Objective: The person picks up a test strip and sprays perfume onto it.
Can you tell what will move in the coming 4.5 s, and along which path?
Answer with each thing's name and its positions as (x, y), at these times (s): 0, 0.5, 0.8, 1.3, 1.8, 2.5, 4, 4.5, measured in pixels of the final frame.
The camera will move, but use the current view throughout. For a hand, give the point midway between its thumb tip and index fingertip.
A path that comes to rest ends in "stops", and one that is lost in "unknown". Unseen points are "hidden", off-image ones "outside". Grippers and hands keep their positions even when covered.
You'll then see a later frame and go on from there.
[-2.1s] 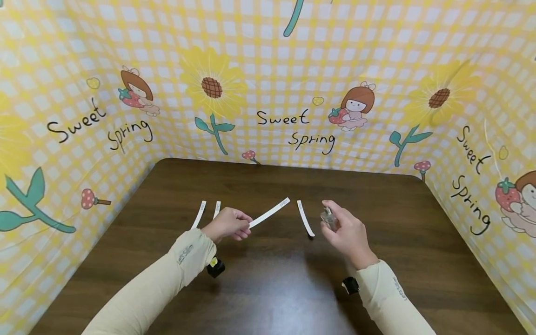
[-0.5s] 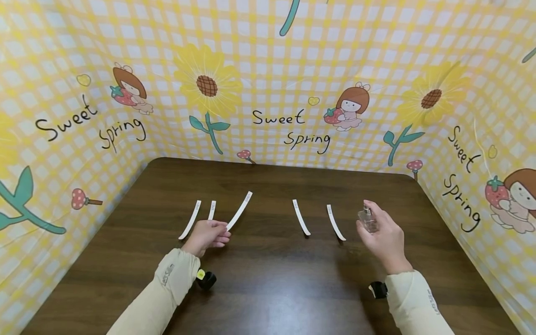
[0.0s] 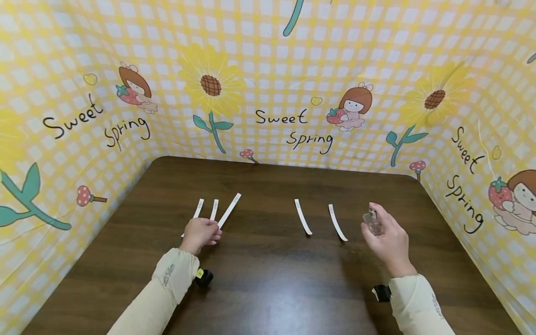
white paper test strip: (301, 218) (301, 218) (301, 218) (301, 218) (301, 218) (301, 218) (303, 214) (317, 214)
clear glass perfume bottle: (373, 221) (384, 225) (383, 226) (383, 226) (386, 220) (395, 222) (412, 228) (409, 227)
left hand: (211, 225) (206, 230) (208, 233) (213, 235) (213, 232) (265, 217) (300, 231) (300, 234)
right hand: (358, 214) (368, 216) (368, 217) (368, 218) (371, 212) (380, 213) (395, 217) (394, 217)

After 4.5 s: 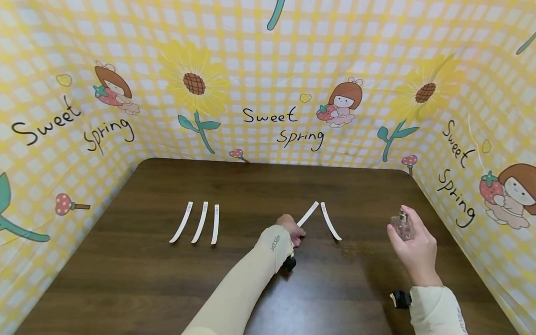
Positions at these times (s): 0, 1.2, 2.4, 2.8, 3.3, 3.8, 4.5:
white paper test strip: (308, 214) (306, 216) (288, 204) (267, 214) (258, 219) stops
clear glass perfume bottle: (401, 226) (393, 226) (360, 216) (338, 219) (325, 219) stops
left hand: (293, 235) (283, 228) (259, 219) (238, 229) (226, 233) stops
right hand: (386, 216) (378, 217) (344, 209) (324, 212) (309, 213) stops

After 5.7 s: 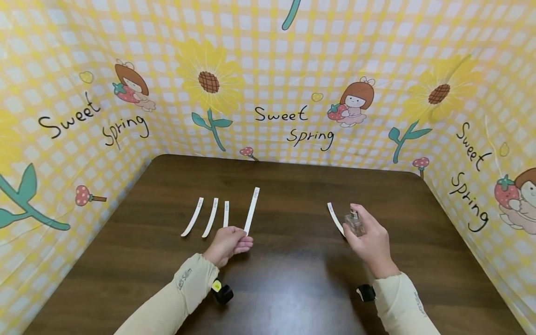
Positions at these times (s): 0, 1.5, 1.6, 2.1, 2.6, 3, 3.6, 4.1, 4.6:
white paper test strip: (252, 210) (244, 217) stops
clear glass perfume bottle: (354, 222) (397, 241) (398, 241) (401, 244) (402, 242) (406, 243) (416, 245) (419, 248) (419, 252)
left hand: (239, 232) (234, 230) (234, 230) (233, 231) (239, 230) (264, 217) (308, 204) (329, 218) (333, 236)
right hand: (339, 214) (380, 229) (381, 230) (384, 231) (385, 230) (391, 230) (398, 234) (402, 237) (404, 241)

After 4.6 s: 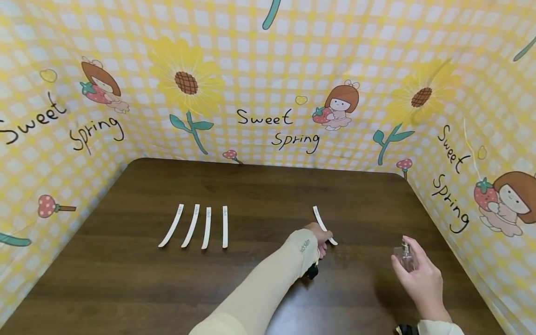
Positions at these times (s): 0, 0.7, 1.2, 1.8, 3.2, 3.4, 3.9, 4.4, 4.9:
white paper test strip: (322, 225) (319, 218) (329, 223) (319, 219) (277, 235) (276, 232) (273, 231) (269, 222) (267, 217)
clear glass perfume bottle: (405, 257) (407, 260) (406, 259) (394, 250) (328, 236) (326, 235) (329, 232) (333, 231) (335, 230)
left hand: (319, 241) (322, 240) (320, 243) (303, 234) (252, 250) (252, 249) (249, 247) (248, 240) (249, 240)
right hand: (389, 246) (392, 249) (390, 249) (378, 241) (313, 227) (310, 227) (314, 225) (319, 223) (322, 225)

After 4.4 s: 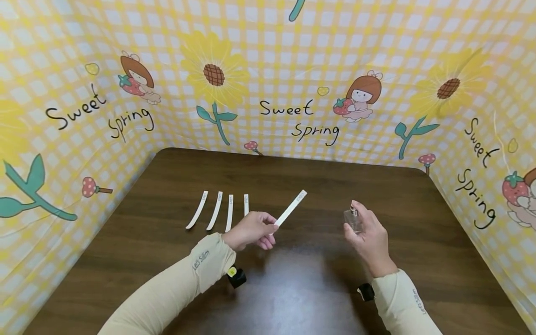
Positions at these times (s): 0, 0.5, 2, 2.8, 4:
white paper test strip: (290, 209) (288, 206) (263, 206) (262, 210) (265, 213)
clear glass perfume bottle: (353, 220) (354, 220) (432, 236) (412, 250) hidden
left hand: (270, 226) (270, 226) (257, 219) (258, 224) unknown
right hand: (339, 211) (342, 214) (417, 230) (399, 244) unknown

